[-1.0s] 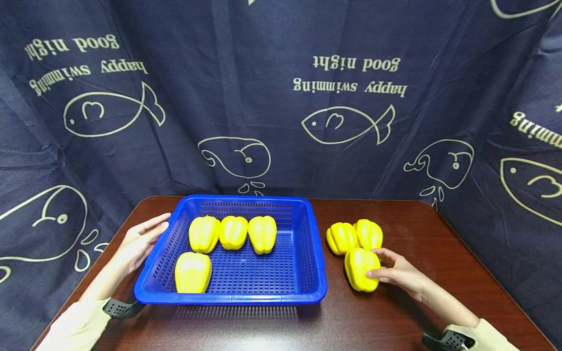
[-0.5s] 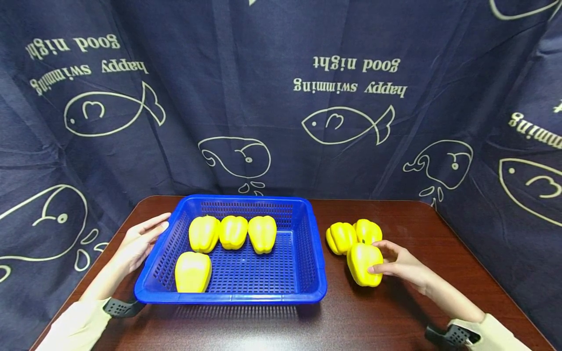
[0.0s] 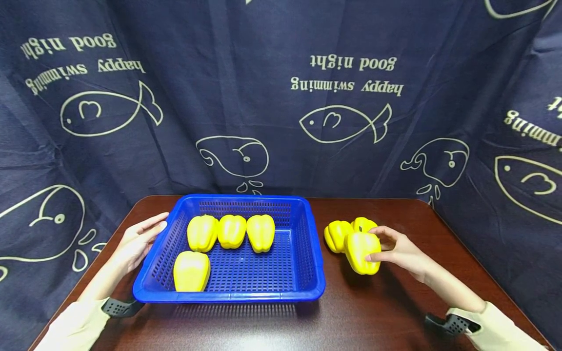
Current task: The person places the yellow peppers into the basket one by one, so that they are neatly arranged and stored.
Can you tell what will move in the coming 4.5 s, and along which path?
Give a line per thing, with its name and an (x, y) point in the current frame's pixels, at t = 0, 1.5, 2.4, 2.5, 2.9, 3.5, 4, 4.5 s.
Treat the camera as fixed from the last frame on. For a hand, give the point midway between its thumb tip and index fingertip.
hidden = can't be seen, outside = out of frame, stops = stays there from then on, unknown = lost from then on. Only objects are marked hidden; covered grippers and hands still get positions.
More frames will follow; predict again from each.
yellow bell pepper: (363, 253) (309, 229) (247, 245) (243, 246) (233, 254) (227, 266) stops
right hand: (369, 247) (313, 222) (252, 237) (249, 238) (239, 247) (233, 259) (231, 264) (235, 264)

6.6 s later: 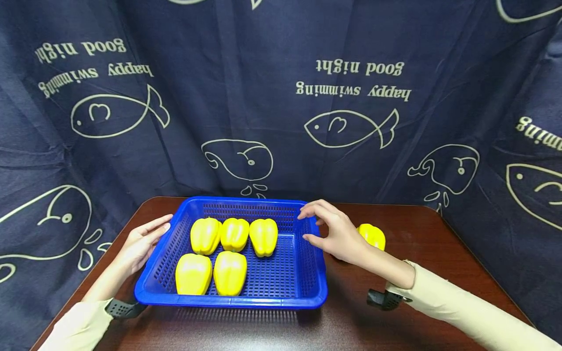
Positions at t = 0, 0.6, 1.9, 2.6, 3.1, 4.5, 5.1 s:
yellow bell pepper: (371, 236) (371, 236) (371, 236) (371, 242) (372, 242) (370, 221) (360, 218)
right hand: (302, 229) (345, 221) (381, 230) (374, 235) (377, 238) (381, 216) (369, 213)

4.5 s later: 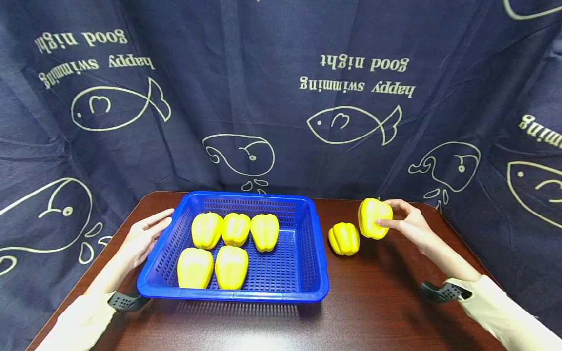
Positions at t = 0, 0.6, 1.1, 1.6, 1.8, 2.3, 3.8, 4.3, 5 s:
yellow bell pepper: (374, 218) (364, 216) (352, 211) (331, 213) (321, 216) (299, 227) (264, 265) stops
right hand: (382, 213) (371, 210) (358, 205) (337, 207) (327, 209) (304, 220) (269, 258) stops

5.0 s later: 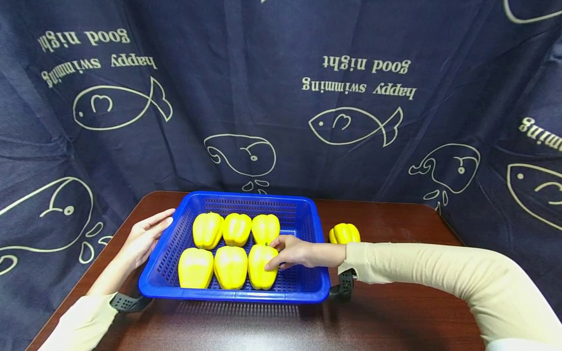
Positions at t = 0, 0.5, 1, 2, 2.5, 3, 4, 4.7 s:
right hand: (268, 261) (269, 259) (275, 248) (317, 208) (341, 207) (356, 213) (355, 231) (347, 235)

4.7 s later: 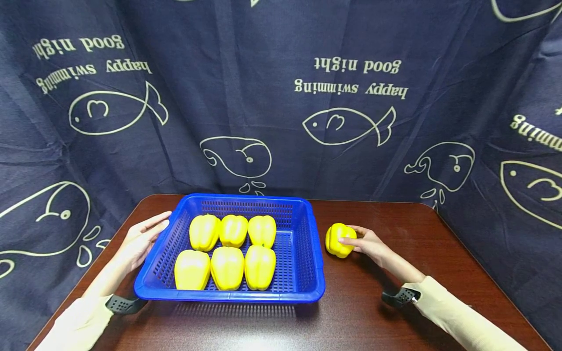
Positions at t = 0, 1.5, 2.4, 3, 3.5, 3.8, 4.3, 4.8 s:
yellow bell pepper: (340, 240) (339, 241) (343, 227) (333, 215) (305, 211) (287, 212) (260, 214) (236, 215)
right hand: (343, 235) (346, 237) (351, 221) (342, 207) (316, 203) (297, 203) (269, 205) (244, 207)

